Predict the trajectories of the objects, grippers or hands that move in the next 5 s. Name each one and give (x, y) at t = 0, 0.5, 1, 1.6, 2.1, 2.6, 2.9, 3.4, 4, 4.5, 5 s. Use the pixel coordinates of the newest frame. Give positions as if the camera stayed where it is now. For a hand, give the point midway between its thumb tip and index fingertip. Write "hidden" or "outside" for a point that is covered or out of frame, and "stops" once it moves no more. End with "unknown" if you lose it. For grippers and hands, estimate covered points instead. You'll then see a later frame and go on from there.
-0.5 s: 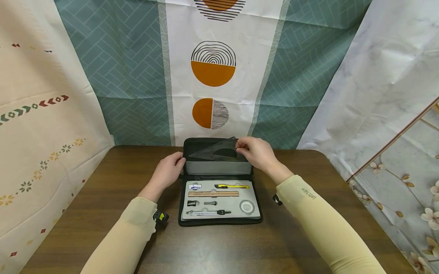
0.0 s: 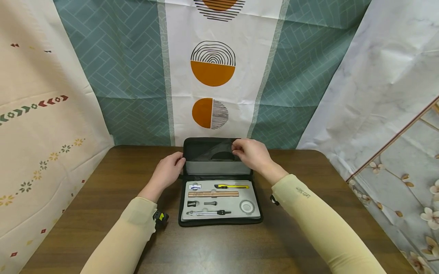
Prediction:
black zippered drafting kit case: (219, 184) (221, 185) (221, 185) (221, 185) (221, 185) (221, 185) (222, 186) (222, 192) (224, 197) stops
clear plastic set square: (218, 154) (216, 156) (216, 159) (216, 161) (218, 162) (222, 165) (222, 165) (222, 165) hidden hidden hidden
left hand: (182, 157) (182, 157) (182, 158) (181, 158) (182, 158) (183, 156) (183, 155) (186, 159) (188, 175) (187, 192) (187, 208)
right hand: (232, 153) (228, 155) (226, 158) (228, 160) (228, 159) (235, 162) (244, 168) (253, 175) (264, 190) (269, 191) (262, 194)

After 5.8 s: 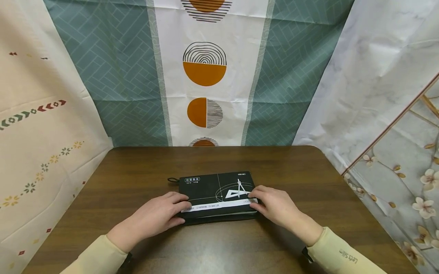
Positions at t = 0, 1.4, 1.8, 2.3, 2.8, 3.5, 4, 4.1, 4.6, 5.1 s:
left hand: (185, 216) (219, 212) (218, 212) (215, 212) (215, 212) (216, 215) (217, 215) (217, 215) (216, 211) (216, 211)
right hand: (248, 202) (248, 204) (250, 189) (251, 175) (250, 176) (252, 176) (253, 179) (254, 179) (252, 178) (256, 183)

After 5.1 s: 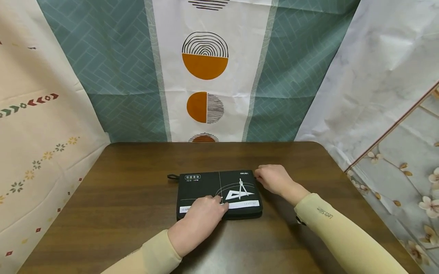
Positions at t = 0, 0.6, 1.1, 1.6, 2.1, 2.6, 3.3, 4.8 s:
left hand: (217, 210) (218, 210) (219, 212) (220, 212) (220, 213) (220, 212) (224, 209) (218, 220)
right hand: (258, 180) (260, 189) (264, 197) (266, 206) (268, 212) (267, 212) (263, 188) (250, 167)

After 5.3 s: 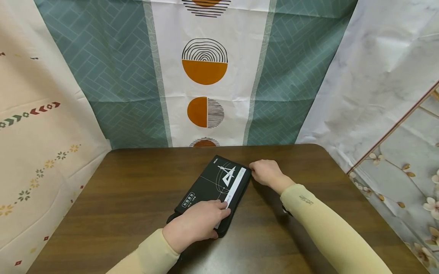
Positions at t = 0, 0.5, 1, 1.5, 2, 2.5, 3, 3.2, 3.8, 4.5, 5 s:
right hand: (252, 172) (255, 177) (252, 183) (250, 186) (246, 195) (242, 201) (238, 210) (237, 213) (235, 226) (238, 222) (244, 209)

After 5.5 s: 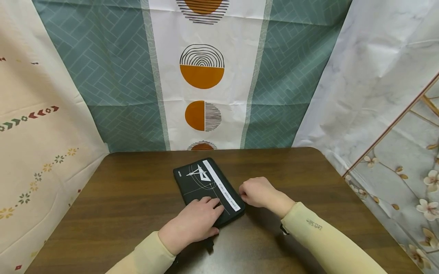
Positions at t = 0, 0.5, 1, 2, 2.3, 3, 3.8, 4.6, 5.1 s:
black zippered drafting kit case: (208, 193) (207, 192) (207, 192) (208, 192) (207, 192) (201, 196) (196, 200) stops
right hand: (244, 199) (243, 198) (245, 200) (249, 212) (249, 210) (247, 192) (236, 182) (237, 189) (237, 196)

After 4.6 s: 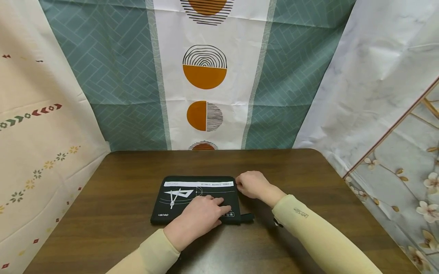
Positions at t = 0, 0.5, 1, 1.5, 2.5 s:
right hand: (238, 189) (238, 196) (240, 204) (241, 211) (244, 218)

